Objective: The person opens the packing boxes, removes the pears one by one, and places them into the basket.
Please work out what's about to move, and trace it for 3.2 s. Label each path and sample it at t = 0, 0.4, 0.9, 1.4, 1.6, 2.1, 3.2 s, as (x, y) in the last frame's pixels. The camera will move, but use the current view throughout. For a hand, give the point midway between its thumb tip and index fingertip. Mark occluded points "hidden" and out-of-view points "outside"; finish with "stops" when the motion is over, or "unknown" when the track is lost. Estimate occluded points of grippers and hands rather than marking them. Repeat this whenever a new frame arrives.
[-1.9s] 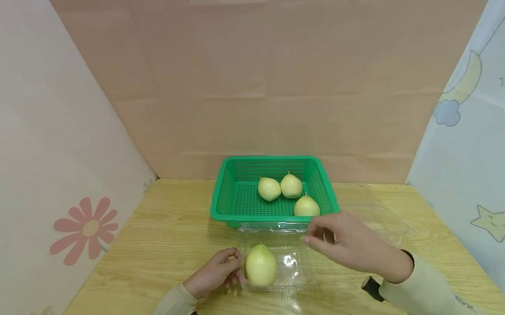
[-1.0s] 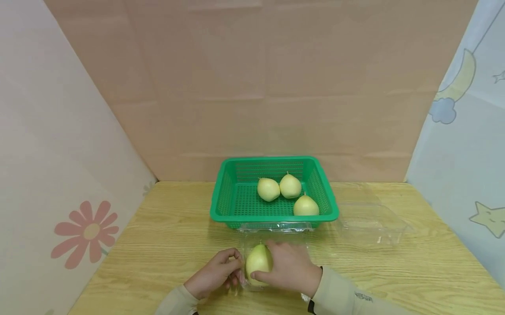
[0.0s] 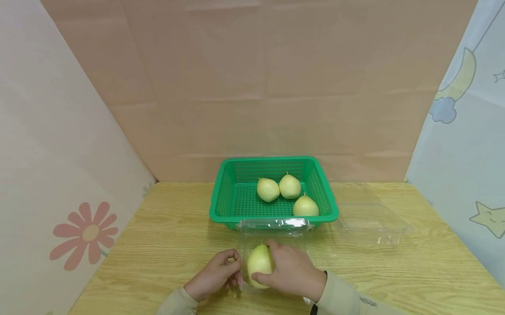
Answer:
yellow pear: (261, 266) (273, 266) (295, 268) (325, 247) (325, 227) (297, 197) hidden
clear plastic clamshell box: (275, 252) (270, 254) (267, 259) (267, 259) (267, 259) (267, 259) hidden
right hand: (263, 265) (274, 264) (294, 265) (323, 243) (325, 225) (298, 193) unknown

